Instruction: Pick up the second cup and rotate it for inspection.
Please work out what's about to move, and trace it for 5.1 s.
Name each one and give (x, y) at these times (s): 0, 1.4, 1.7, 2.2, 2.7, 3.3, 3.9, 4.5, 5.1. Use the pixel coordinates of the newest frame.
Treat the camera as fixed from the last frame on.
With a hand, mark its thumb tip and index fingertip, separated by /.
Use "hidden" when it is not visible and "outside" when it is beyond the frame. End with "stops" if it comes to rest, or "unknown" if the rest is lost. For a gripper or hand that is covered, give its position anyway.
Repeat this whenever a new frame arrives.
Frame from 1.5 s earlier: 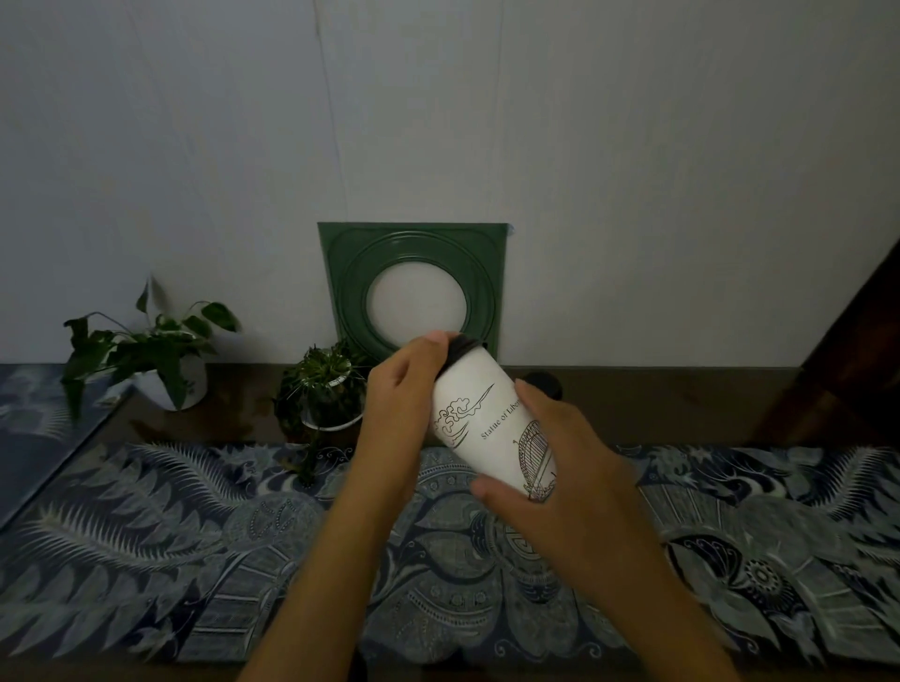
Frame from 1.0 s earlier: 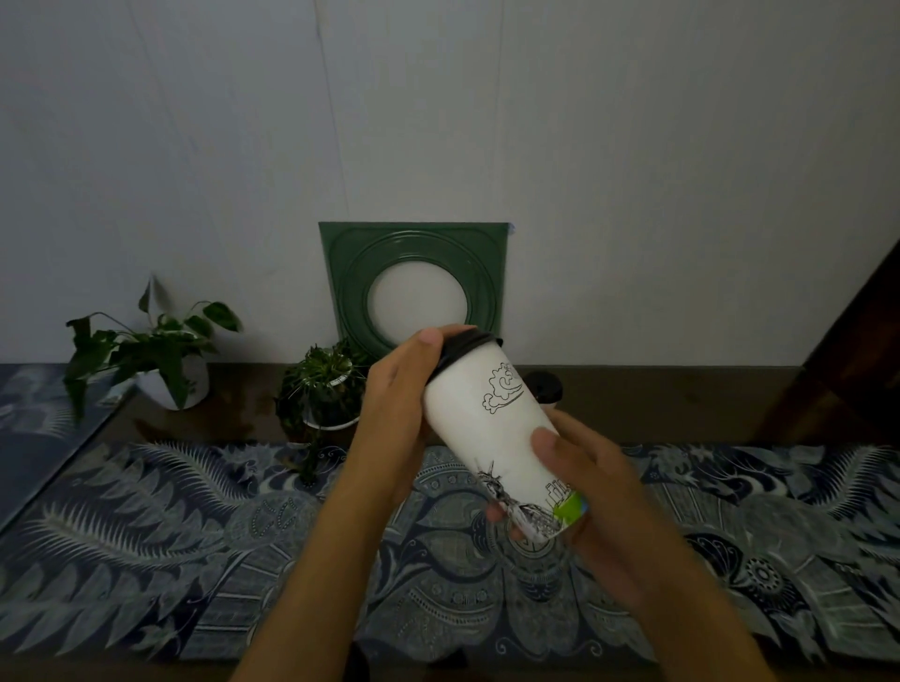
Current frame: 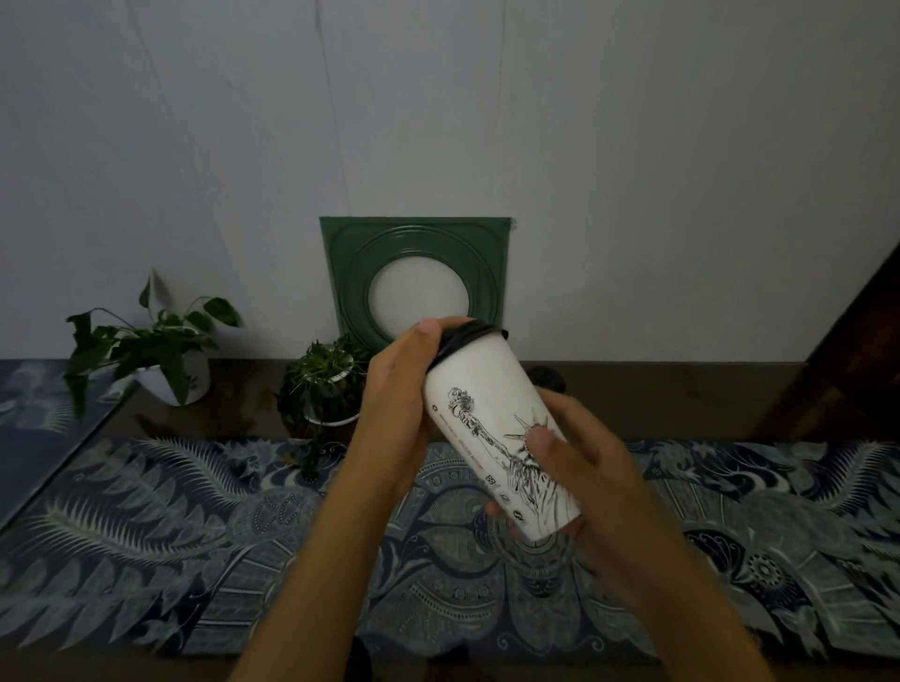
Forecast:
white printed paper cup with black lid: (499, 429) (501, 418) (505, 425) (498, 416) (505, 421) (502, 420) (501, 416) (508, 423) (518, 419)
right hand: (522, 439)/(509, 392) (483, 477)/(524, 362) (531, 437)/(510, 385) (485, 478)/(526, 360) (536, 437)/(518, 383) (524, 453)/(522, 369) (479, 480)/(524, 362) (517, 450)/(521, 384) (557, 415)/(552, 394)

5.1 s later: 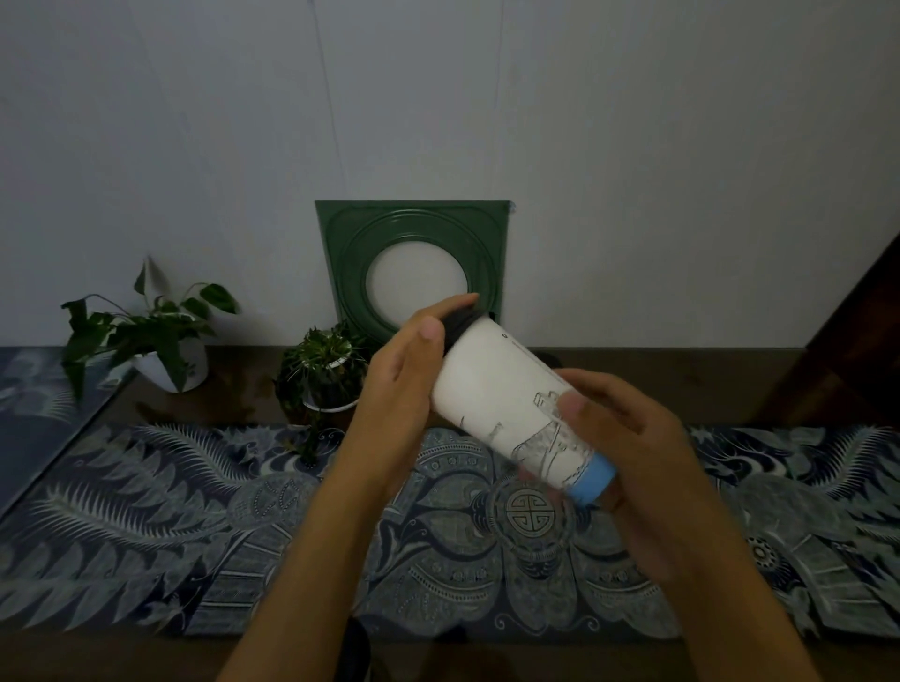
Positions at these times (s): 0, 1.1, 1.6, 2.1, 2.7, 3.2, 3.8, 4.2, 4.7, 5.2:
white printed paper cup with black lid: (513, 402) (553, 371) (560, 364) (572, 358) (575, 361) (572, 354) (578, 351) (567, 361) (577, 351) (573, 358)
left hand: (432, 305)/(471, 288) (482, 368)/(561, 395) (471, 368)/(550, 380) (498, 359)/(525, 361) (494, 363)/(574, 385) (492, 357)/(542, 364) (492, 356)/(550, 363) (487, 353)/(562, 375) (501, 366)/(512, 352) (486, 355)/(572, 384)
right hand: (553, 398)/(549, 377) (554, 329)/(560, 292) (557, 318)/(574, 275) (577, 300)/(587, 279) (584, 307)/(575, 286) (569, 299)/(586, 273) (577, 299)/(595, 275) (574, 314)/(587, 275) (580, 297)/(600, 272) (588, 298)/(585, 264)

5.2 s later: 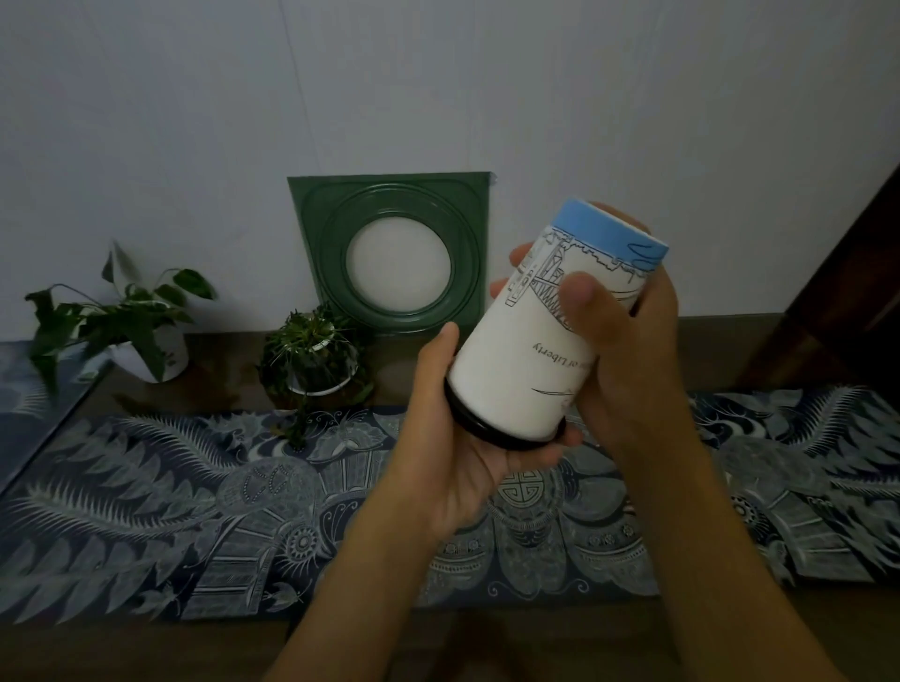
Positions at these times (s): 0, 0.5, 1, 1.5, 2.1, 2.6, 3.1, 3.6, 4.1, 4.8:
white printed paper cup with black lid: (553, 325) (557, 311) (556, 315) (548, 326) (558, 320) (550, 330) (525, 328) (515, 340) (542, 384) (545, 504)
left hand: (464, 326)/(553, 352) (474, 333)/(495, 319) (472, 331)/(500, 321) (465, 325)/(546, 338) (485, 344)/(502, 325) (515, 369)/(490, 326) (467, 354)/(516, 346) (460, 358)/(481, 343) (455, 377)/(481, 361) (480, 480)/(493, 455)
right hand: (563, 257)/(563, 227) (563, 245)/(595, 217) (565, 265)/(589, 229) (578, 257)/(569, 233) (587, 248)/(599, 215) (580, 261)/(582, 242) (520, 322)/(597, 227) (477, 429)/(517, 319) (557, 412)/(572, 326) (588, 472)/(541, 462)

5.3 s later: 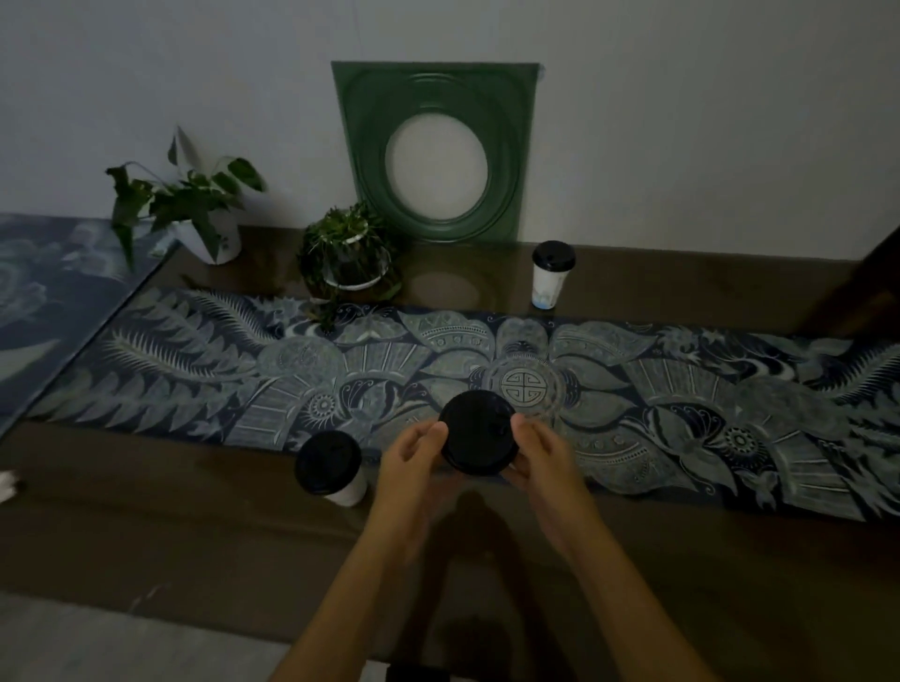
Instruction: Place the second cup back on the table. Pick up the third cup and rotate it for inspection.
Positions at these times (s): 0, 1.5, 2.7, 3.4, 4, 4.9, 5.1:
white printed paper cup with black lid: (478, 435) (448, 486) stops
white printed paper cup with black lid: (550, 274) (550, 274) (550, 274) (550, 274) (554, 271) (551, 262) (558, 256)
left hand: (445, 426)/(456, 429) (422, 476)/(430, 480) (493, 321)/(473, 275) (552, 273)/(540, 238) (556, 268)/(552, 246) (542, 226)/(558, 213) (544, 213)/(563, 211)
right hand: (510, 419)/(494, 426) (473, 471)/(463, 481) (533, 336)/(568, 291) (557, 295)/(600, 276) (533, 287)/(559, 266) (538, 290)/(560, 247) (547, 284)/(569, 230)

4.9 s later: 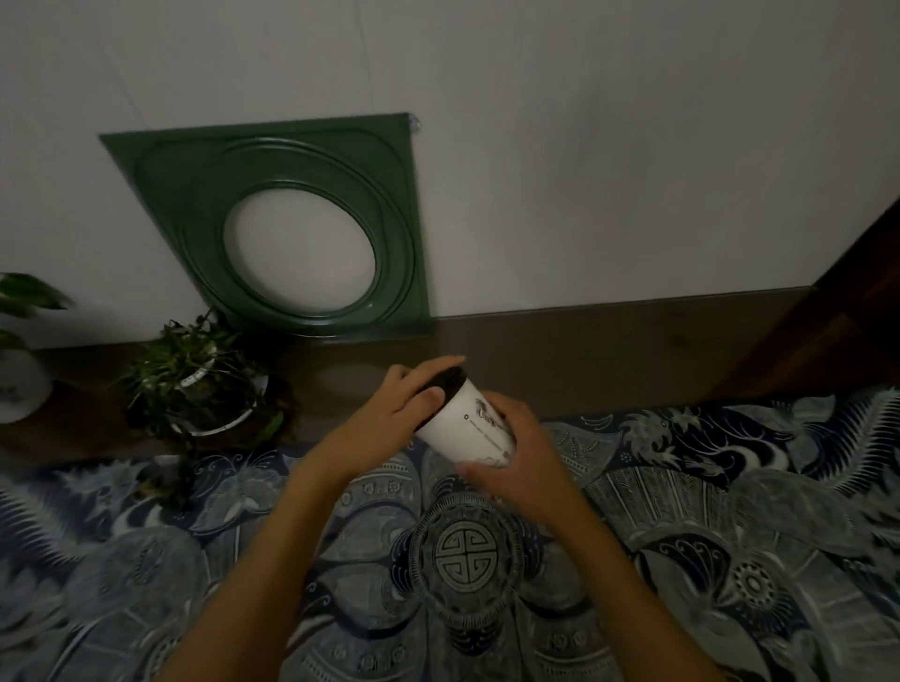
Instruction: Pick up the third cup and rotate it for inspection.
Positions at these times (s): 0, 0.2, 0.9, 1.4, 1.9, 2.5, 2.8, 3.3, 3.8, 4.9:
white printed paper cup with black lid: (467, 422) (469, 460) outside outside outside outside outside outside outside hidden
left hand: (441, 382)/(463, 355) (430, 408)/(465, 387) outside outside unknown
right hand: (455, 467)/(476, 394) (458, 521)/(481, 406) outside outside unknown

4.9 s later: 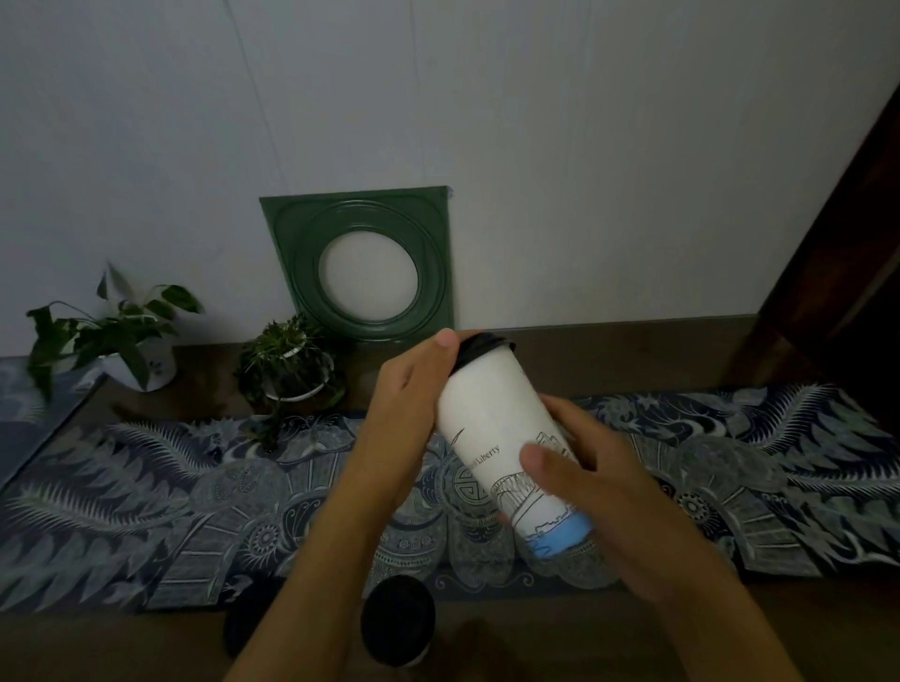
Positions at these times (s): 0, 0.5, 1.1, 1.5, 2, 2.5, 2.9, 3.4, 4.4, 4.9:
white printed paper cup with black lid: (509, 444) (524, 404) (569, 358) (567, 345) (562, 356) (563, 354) (565, 347) (575, 343) (565, 346) (553, 353)
left hand: (450, 321)/(493, 326) (445, 331)/(480, 320) (502, 362)/(572, 393) (468, 345)/(517, 344) (497, 359)/(569, 385) (484, 351)/(561, 375) (483, 351)/(566, 376) (481, 345)/(566, 360) (496, 367)/(532, 355) (478, 364)/(520, 349)
right hand: (514, 456)/(503, 405) (586, 402)/(549, 374) (578, 320)/(561, 283) (574, 301)/(589, 273) (569, 310)/(566, 267) (553, 321)/(591, 254) (557, 319)/(580, 272) (588, 311)/(577, 267) (567, 332)/(613, 275) (548, 425)/(582, 335)

